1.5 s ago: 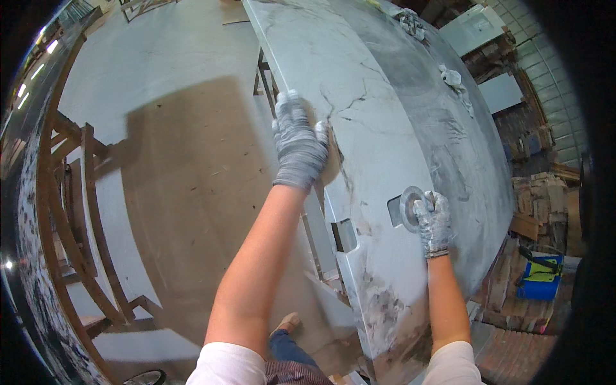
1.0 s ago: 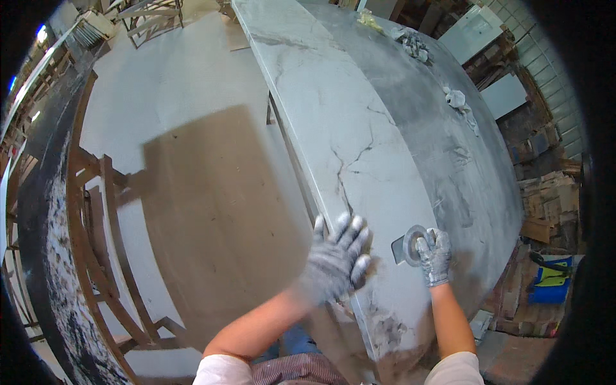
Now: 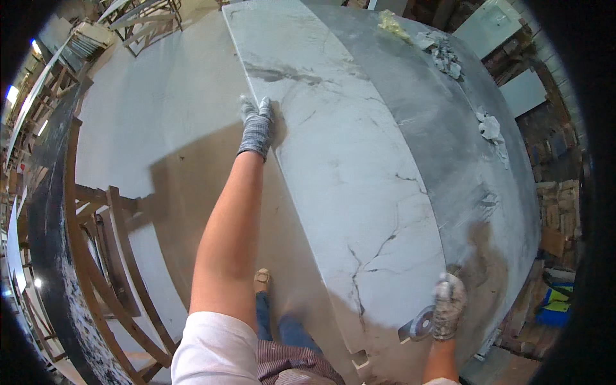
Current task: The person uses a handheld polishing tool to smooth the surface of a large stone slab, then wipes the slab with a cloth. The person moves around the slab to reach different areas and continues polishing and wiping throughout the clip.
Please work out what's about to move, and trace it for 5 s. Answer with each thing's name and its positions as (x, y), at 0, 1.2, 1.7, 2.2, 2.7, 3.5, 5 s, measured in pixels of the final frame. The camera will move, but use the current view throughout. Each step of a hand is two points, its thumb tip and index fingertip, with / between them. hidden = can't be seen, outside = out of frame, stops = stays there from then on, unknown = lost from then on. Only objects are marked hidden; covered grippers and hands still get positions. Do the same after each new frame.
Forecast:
small thin metal scraper blade: hidden (323, 177) (335, 209) (351, 248) (364, 290) hidden hidden
left hand: (264, 99)/(258, 96) (308, 103)/(308, 115) (309, 102)/(308, 113) (320, 130)/(316, 134) (337, 179)/(330, 179) (356, 236)/(349, 226) (293, 116)/(276, 98)
right hand: (440, 285)/(440, 278) (332, 195)/(332, 185) (343, 231)/(343, 220) (354, 274)/(351, 261) (366, 319)/(367, 304) (374, 360)/(381, 353) (421, 251)/(412, 248)

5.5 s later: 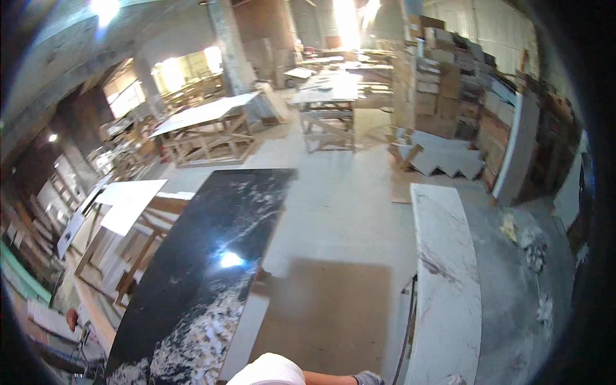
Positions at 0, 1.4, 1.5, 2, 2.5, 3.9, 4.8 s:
small thin metal scraper blade: hidden hidden hidden (416, 313) (408, 349) outside (406, 383)
left hand: (385, 381)/(380, 377) (427, 278)/(431, 286) (431, 273)/(437, 283) (439, 253)/(447, 262) stops
right hand: (467, 354)/(465, 349) (416, 333)/(417, 336) (396, 321)/(398, 325) (403, 306)/(410, 313) (402, 344)/(406, 348) (402, 381)/(399, 384) (406, 379)/(400, 380)

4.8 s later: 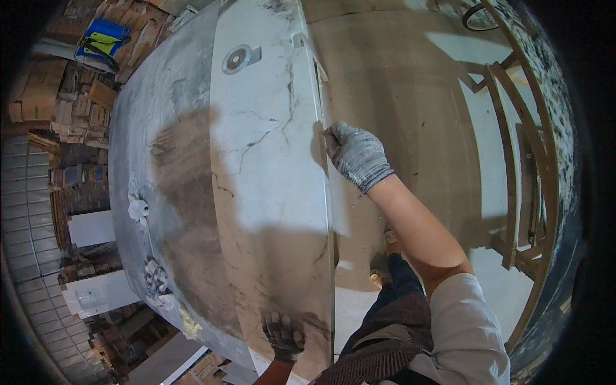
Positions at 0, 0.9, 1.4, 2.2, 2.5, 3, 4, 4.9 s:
small thin metal scraper blade: (323, 133) (330, 177) (332, 216) (333, 262) (333, 278) (334, 310) hidden hidden
left hand: (299, 331)/(286, 316) (297, 328)/(284, 312) (298, 325)/(285, 310) (298, 320)/(285, 306) (296, 318)/(283, 302) (295, 317)/(283, 302) (326, 209)/(299, 183) (352, 360)/(355, 354)
right hand: (327, 140)/(333, 137) (329, 192)/(333, 183) (335, 230)/(335, 217) (336, 273)/(338, 265) (334, 292)/(339, 280) (336, 318)/(341, 313) (404, 316)/(406, 310) (379, 329)/(379, 321)

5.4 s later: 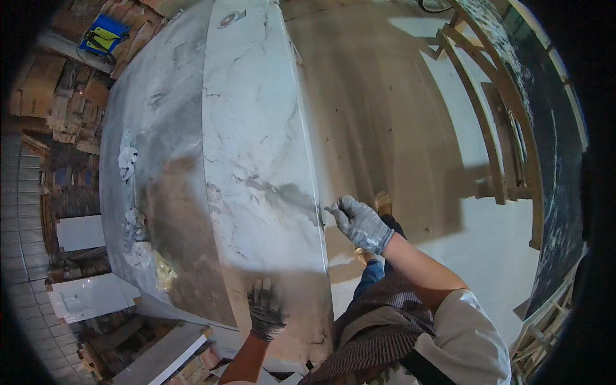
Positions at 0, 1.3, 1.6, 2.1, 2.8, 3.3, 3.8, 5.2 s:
small thin metal scraper blade: (327, 209) (319, 214) (324, 233) (324, 253) (330, 305) (330, 340) hidden hidden
left hand: (287, 307)/(277, 286) (287, 298)/(277, 282) (287, 298)/(276, 281) (283, 293)/(275, 274) (286, 266)/(275, 244) (308, 147)/(299, 121) (318, 210)/(312, 196) (327, 379)/(326, 375)
right hand: (335, 213)/(334, 211) (322, 228)/(322, 221) (330, 245)/(330, 238) (329, 266)/(328, 256) (331, 319)/(332, 309) (334, 353)/(334, 344) (334, 364)/(334, 355) (357, 357)/(356, 354)

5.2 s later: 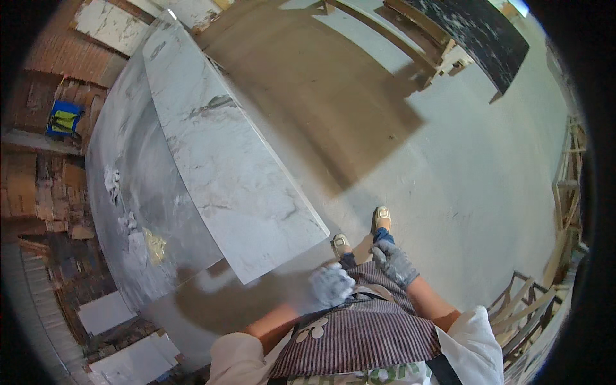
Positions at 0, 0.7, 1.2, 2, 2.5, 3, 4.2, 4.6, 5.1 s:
small thin metal scraper blade: hidden (324, 236) (324, 236) (323, 239) (321, 239) hidden (329, 223) (330, 221) (309, 233)
left hand: (351, 288)/(348, 284) (256, 224)/(243, 202) (255, 224)/(242, 201) unknown
right hand: (375, 251)/(374, 251) (327, 253)/(323, 237) (327, 242)/(322, 238) (323, 242)/(317, 239) (324, 257)/(319, 246) (334, 238)/(329, 232) (323, 234)/(329, 226) (325, 231)/(330, 227) (302, 242)/(308, 236)

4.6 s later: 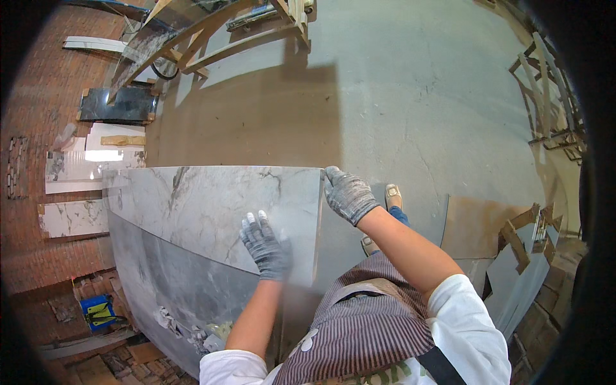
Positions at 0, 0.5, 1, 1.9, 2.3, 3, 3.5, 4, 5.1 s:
small thin metal scraper blade: (323, 172) (322, 199) (319, 233) hidden hidden hidden hidden hidden hidden
left hand: (284, 233)/(259, 213) (285, 230)/(260, 211) (282, 226)/(259, 209) (294, 235)/(272, 221) (336, 302)/(338, 287) (324, 168)/(309, 147) (336, 265)/(335, 254) (336, 295)/(334, 287) (260, 269)/(239, 264)
right hand: (326, 182)/(329, 177) (324, 211)/(325, 204) (320, 245)/(322, 236) (339, 285)/(339, 277) (388, 268)/(388, 265) (406, 254)/(405, 250) (400, 253)/(398, 248) (371, 282)/(371, 276) (379, 257)/(380, 250)

